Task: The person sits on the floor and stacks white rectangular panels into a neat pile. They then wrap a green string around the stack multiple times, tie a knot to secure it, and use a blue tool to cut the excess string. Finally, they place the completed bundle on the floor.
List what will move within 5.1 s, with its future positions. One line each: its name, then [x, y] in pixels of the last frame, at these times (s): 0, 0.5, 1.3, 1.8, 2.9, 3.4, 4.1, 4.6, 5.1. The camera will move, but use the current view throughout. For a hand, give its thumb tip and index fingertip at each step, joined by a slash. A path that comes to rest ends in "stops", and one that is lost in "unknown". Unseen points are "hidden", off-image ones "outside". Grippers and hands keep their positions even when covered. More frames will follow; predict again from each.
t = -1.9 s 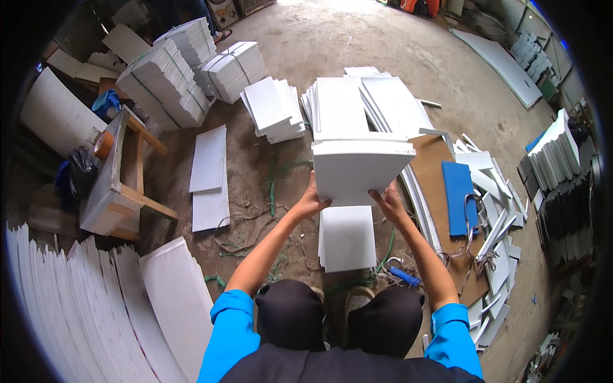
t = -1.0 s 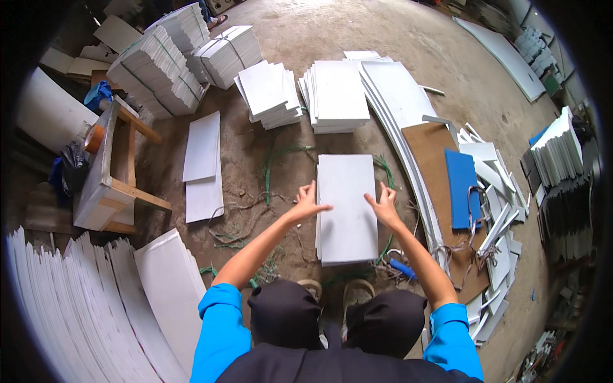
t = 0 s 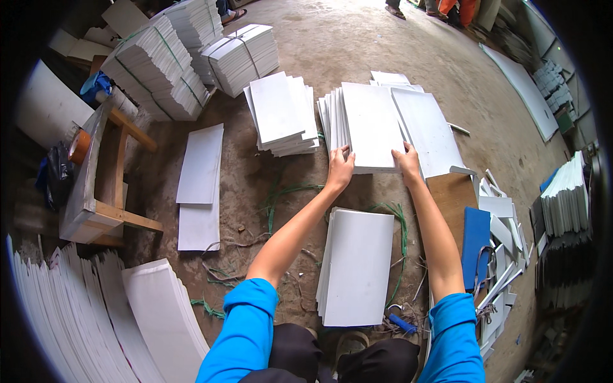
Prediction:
small batch of white panels: [371, 126] [377, 127] [381, 147] [370, 255] [360, 271] stops
small batch of white panels: hidden hidden hidden [371, 147] [363, 134] [362, 132] [362, 130] [420, 215] [405, 322]
left hand: [352, 153]/[347, 146] [364, 153]/[352, 138] [362, 181]/[340, 158] [349, 291]/[329, 247] [334, 153]/[325, 148] [335, 155]/[330, 150] [339, 152]/[340, 155] [368, 210]/[345, 151] [375, 282]/[370, 227]
right hand: [393, 150]/[404, 143] [396, 153]/[404, 148] [401, 184]/[412, 170] [391, 266]/[408, 243] [386, 159]/[397, 150] [380, 156]/[393, 146] [384, 149]/[401, 141] [432, 210]/[439, 178] [411, 294]/[433, 258]

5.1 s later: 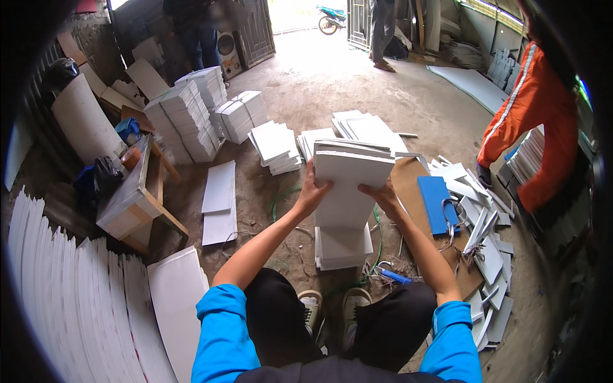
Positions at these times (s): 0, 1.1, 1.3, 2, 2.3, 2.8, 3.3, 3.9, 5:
stack of white panels: [343, 247] [349, 220] [349, 221] [357, 223] [363, 223] [326, 222] [325, 232] [327, 202] [346, 203]
small batch of white panels: [349, 182] [343, 208] [341, 206] [354, 207] hidden hidden hidden hidden hidden
left hand: [333, 184]/[322, 157] [306, 209]/[303, 218] [310, 231]/[309, 240] [323, 233]/[320, 247] [331, 228]/[324, 235] [302, 219]/[285, 216] [305, 230]/[287, 222] [309, 228]/[284, 200] [317, 208]/[302, 193]
right hand: [359, 189]/[366, 169] [355, 198]/[373, 193] [355, 201]/[373, 191] [353, 216]/[362, 196] [380, 210]/[388, 197] [368, 215]/[366, 202] [359, 216]/[361, 216] [356, 221]/[368, 201] [376, 199]/[395, 177]

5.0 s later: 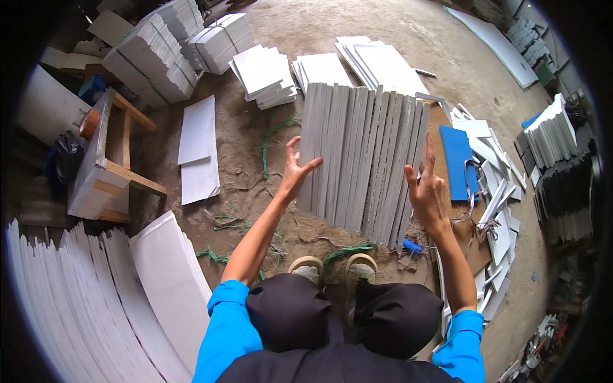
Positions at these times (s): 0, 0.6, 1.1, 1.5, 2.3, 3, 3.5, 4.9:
stack of white panels: [362, 161] [366, 175] [349, 173] stops
grey-brown string: [287, 177] [287, 177] [287, 177] [287, 177] [265, 186] [274, 196] [290, 201] [333, 156]
left hand: [322, 162]/[301, 139] [328, 179]/[325, 173] [310, 187]/[314, 186] [313, 168]/[312, 165] [297, 191]/[298, 182] [281, 178]/[272, 178] [302, 153]/[295, 157] [340, 149]/[335, 148]
right hand: [407, 167]/[434, 139] [384, 175]/[389, 146] [343, 179]/[341, 148] [337, 179]/[341, 148] [374, 195]/[367, 179] [399, 175]/[410, 176] [384, 157]/[392, 160] [341, 154]/[338, 153]

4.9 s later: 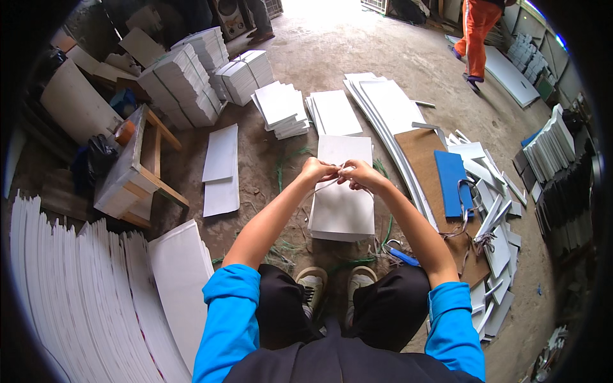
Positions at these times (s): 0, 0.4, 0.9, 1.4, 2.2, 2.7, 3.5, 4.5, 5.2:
grey-brown string: [336, 177] [339, 180] [346, 176] [359, 169] [377, 174] [374, 187] [362, 176] [346, 165] [347, 174]
left hand: [340, 169]/[337, 169] [346, 168]/[343, 170] [334, 160]/[336, 162] [346, 163]/[338, 163] [341, 163]/[340, 166] [348, 162]/[346, 165] [345, 163]/[343, 166] [340, 158]/[337, 163] [354, 240]/[340, 189]
right hand: [341, 173]/[339, 173] [346, 171]/[347, 162] [354, 162]/[355, 156] [409, 131]/[409, 129] [501, 131]/[504, 135] [509, 174]/[514, 176] [423, 184]/[425, 176] [358, 171]/[354, 161] [354, 152]/[358, 147]

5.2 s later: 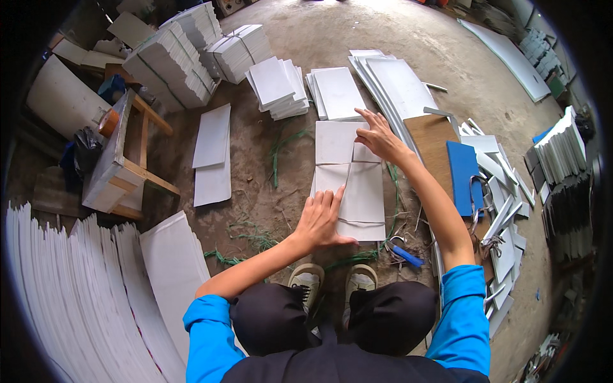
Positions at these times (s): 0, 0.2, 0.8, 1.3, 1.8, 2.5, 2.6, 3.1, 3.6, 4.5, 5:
stack of white panels: [349, 180] [347, 182] [340, 182] [340, 180] [339, 182] [333, 166] stops
grey-brown string: [350, 165] [348, 165] [349, 169] [351, 162] [357, 160] [339, 152] [343, 153] [344, 152] [344, 152] [344, 154] [344, 160]
left hand: [354, 243]/[341, 185] [347, 243]/[340, 185] [333, 236]/[321, 213] [319, 246]/[319, 254] [312, 225]/[308, 220] [272, 170]/[280, 167] [268, 166]/[285, 165] [265, 166]/[277, 160] [298, 160]/[276, 138] [321, 147]/[306, 158] [314, 155]/[302, 157]
right hand: [358, 139]/[363, 134] [360, 139]/[362, 134] [365, 142]/[367, 137] [363, 132]/[366, 124] [373, 137]/[377, 130] [399, 158]/[395, 158] [418, 156]/[408, 153] [405, 164]/[393, 160] [375, 162]/[389, 146] [363, 154]/[365, 144] [376, 165]/[383, 165]

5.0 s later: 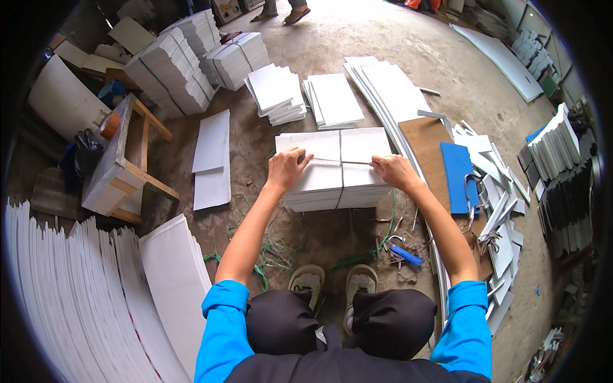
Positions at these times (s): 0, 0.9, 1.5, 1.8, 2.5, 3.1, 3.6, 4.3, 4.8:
stack of white panels: [335, 168] [335, 168] [333, 176] [335, 179] [338, 183] [339, 186] [340, 177] [344, 185] [341, 186]
grey-brown string: [341, 162] [339, 166] [339, 175] [340, 179] [340, 183] [339, 186] [337, 178] stops
left hand: [313, 157]/[301, 159] [262, 163]/[254, 172] [282, 196]/[282, 192] [289, 205]/[288, 201] [281, 199]/[287, 202] [297, 228]/[290, 224] [289, 163]/[276, 174] [321, 153]/[312, 153] [339, 182]/[328, 178]
right hand: [372, 165]/[379, 165] [399, 162]/[401, 166] [387, 201]/[382, 194] [383, 196]/[381, 195] [397, 204]/[391, 208] [382, 231]/[389, 221] [395, 164]/[403, 171] [379, 152]/[385, 155] [362, 170]/[358, 172]

